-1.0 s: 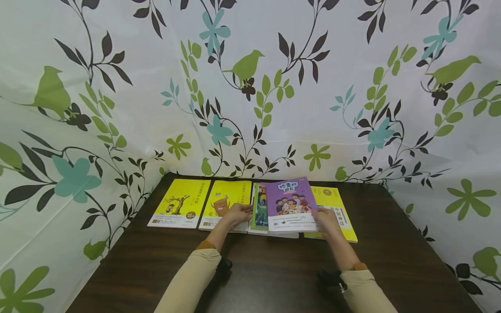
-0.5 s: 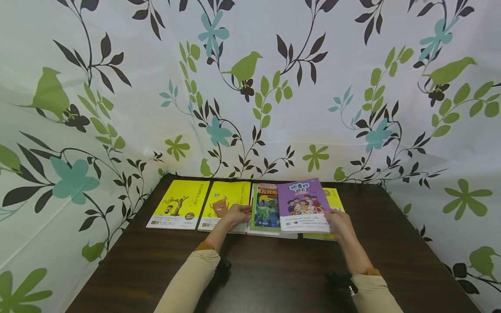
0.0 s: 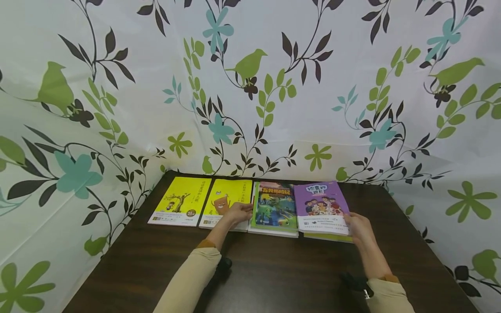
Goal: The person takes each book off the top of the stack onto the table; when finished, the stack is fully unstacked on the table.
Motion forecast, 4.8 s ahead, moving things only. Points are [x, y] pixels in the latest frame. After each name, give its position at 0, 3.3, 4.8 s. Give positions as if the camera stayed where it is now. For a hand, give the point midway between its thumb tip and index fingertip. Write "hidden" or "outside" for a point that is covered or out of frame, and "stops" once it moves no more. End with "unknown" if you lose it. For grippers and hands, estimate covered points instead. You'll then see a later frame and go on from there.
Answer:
purple cartoon book: [322, 208] hidden [377, 217]

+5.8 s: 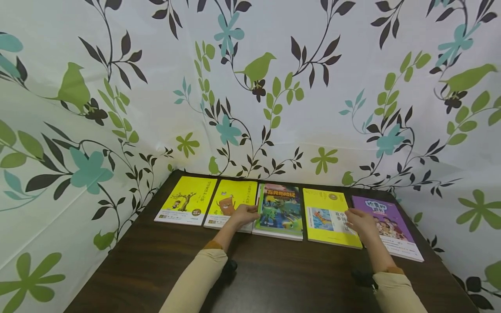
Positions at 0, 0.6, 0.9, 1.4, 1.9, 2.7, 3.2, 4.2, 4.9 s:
dark blue-green comic book: [279, 210] [279, 210] [279, 210] [279, 210] [280, 209] [279, 208] [278, 209] [270, 207] [256, 207]
left hand: [257, 214] [257, 214] [257, 214] [257, 213] [261, 214] [258, 214] [253, 217] [245, 215] [230, 208]
right hand: [351, 213] [325, 215] [318, 215] [308, 217] [303, 222] stops

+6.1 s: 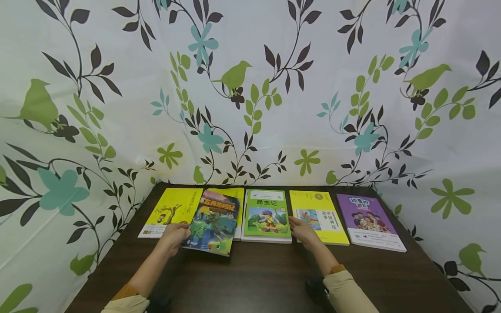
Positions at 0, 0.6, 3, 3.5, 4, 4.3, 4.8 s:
dark blue-green comic book: [213, 222] [192, 231] hidden hidden [144, 274] [146, 270] [146, 270]
left hand: [184, 233] [160, 245] unknown

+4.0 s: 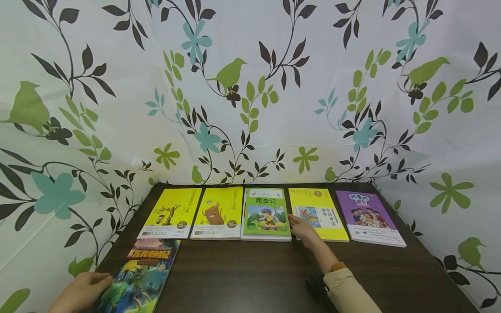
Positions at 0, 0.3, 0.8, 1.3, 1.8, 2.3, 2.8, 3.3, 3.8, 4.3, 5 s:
left hand: [104, 288] [117, 265] [138, 243] [157, 232] [176, 221] [199, 215] [228, 218] [243, 218] [242, 217] [242, 217] [247, 219]

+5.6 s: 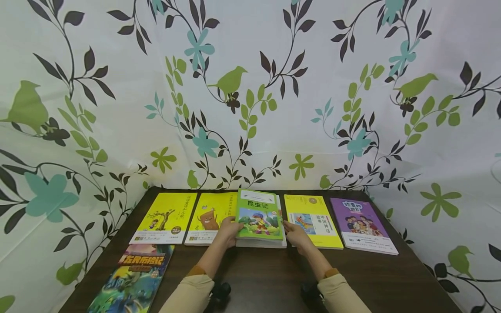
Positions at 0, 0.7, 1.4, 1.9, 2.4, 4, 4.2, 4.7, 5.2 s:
green book with cartoon child: [258, 214] [249, 216] [228, 229] [210, 244] [197, 260] hidden [196, 280] stops
left hand: [237, 224] [226, 227] [203, 239] [182, 256] [166, 274] unknown

